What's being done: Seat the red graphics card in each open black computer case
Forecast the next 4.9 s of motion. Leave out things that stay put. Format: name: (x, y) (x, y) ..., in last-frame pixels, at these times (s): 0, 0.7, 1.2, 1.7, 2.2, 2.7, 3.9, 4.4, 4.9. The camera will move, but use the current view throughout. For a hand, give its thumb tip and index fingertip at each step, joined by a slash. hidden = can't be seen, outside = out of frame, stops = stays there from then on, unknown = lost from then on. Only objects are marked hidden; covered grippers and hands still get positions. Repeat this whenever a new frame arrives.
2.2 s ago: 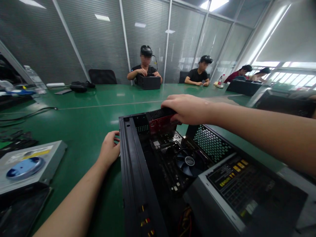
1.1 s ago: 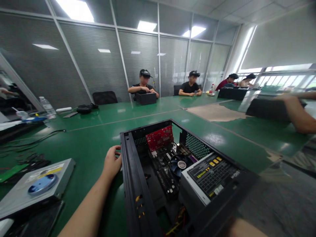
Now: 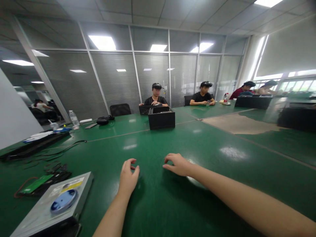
open black computer case: (299, 118) (299, 118) (299, 118) (226, 127) (221, 131) (252, 182) (246, 215) (246, 215) (179, 144)
red graphics card: hidden hidden hidden hidden hidden (218, 141) (194, 156) (200, 155) (200, 155)
left hand: (138, 166)/(136, 161) (144, 168)/(142, 164) (145, 167)/(143, 164) (145, 167)/(143, 165) (146, 166)/(144, 163) (147, 167)/(145, 164) (148, 168)/(146, 165) (146, 168)/(144, 164) (145, 171)/(144, 166)
right hand: (164, 166)/(165, 164) (190, 163)/(188, 163) (189, 166)/(187, 165) (213, 130)/(215, 126) (224, 129)/(234, 127) (214, 189)/(227, 181) (200, 151)/(195, 151) (226, 186)/(219, 178) unknown

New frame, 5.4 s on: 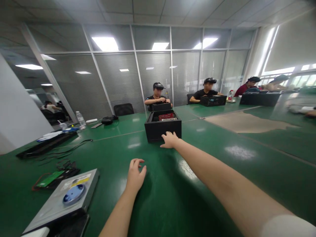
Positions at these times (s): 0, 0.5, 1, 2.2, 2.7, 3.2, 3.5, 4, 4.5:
open black computer case: (163, 126) (168, 110) stops
right hand: (161, 146)/(164, 139) (168, 172)/(170, 169) (189, 165)/(188, 163) (191, 168)/(188, 163) (191, 169)/(188, 166) stops

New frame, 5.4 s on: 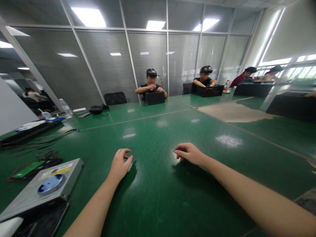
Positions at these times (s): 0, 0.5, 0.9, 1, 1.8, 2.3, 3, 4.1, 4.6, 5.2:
open black computer case with blue fan: (294, 105) (294, 105) (294, 105) (294, 105) (294, 105) (217, 110) (213, 117) (216, 192) stops
blue graphics card: hidden hidden hidden hidden hidden hidden hidden hidden (171, 139) (182, 117)
right hand: (175, 152)/(175, 154) (175, 153)/(175, 155) (175, 154)/(175, 155) (175, 154)/(175, 156) (175, 155)/(174, 156) (199, 116)/(203, 110) (207, 116)/(209, 112) (182, 156)/(181, 151) (176, 146)/(173, 137) (174, 122)/(172, 118)

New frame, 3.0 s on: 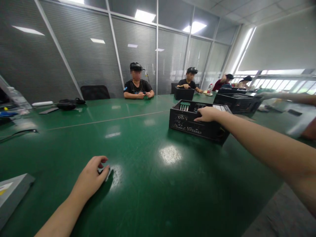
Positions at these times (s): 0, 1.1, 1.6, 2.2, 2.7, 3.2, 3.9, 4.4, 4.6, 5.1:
open black computer case with blue fan: (200, 122) (203, 215) (203, 215) (203, 215) (203, 215) (203, 215) (196, 230) (134, 119) (130, 108) (130, 108)
blue graphics card: hidden hidden (155, 149) (167, 125) (164, 155) (162, 154) (156, 167) hidden hidden hidden
left hand: (109, 166)/(107, 161) (107, 167)/(105, 162) (108, 168)/(108, 164) (110, 169)/(109, 164) (110, 169)/(109, 164) (110, 169)/(109, 165) (106, 169)/(105, 165) (89, 164)/(84, 160) (90, 164)/(87, 161) (89, 164)/(86, 163)
right hand: (194, 121)/(196, 116) (167, 166)/(166, 160) (160, 157)/(157, 145) (157, 131)/(156, 124) (164, 152)/(161, 148) (162, 152)/(161, 150) outside (140, 130)/(138, 117) (132, 143)/(131, 133) (152, 168)/(153, 169)

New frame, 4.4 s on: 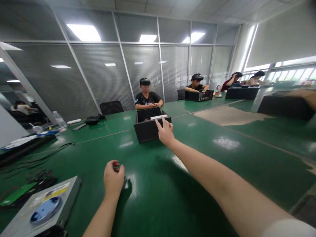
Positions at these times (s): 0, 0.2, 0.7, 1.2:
open black computer case with blue fan: (153, 127) (149, 118) stops
right hand: (159, 135)/(156, 125) (152, 148)/(150, 139) (173, 168)/(175, 169) (190, 156)/(191, 158)

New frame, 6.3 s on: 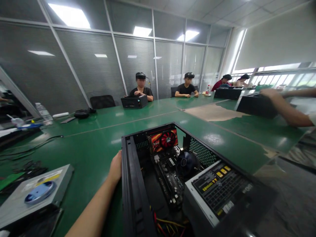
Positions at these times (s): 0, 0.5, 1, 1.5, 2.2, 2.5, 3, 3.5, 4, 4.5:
open black computer case: (162, 136) (152, 114) (146, 101) stops

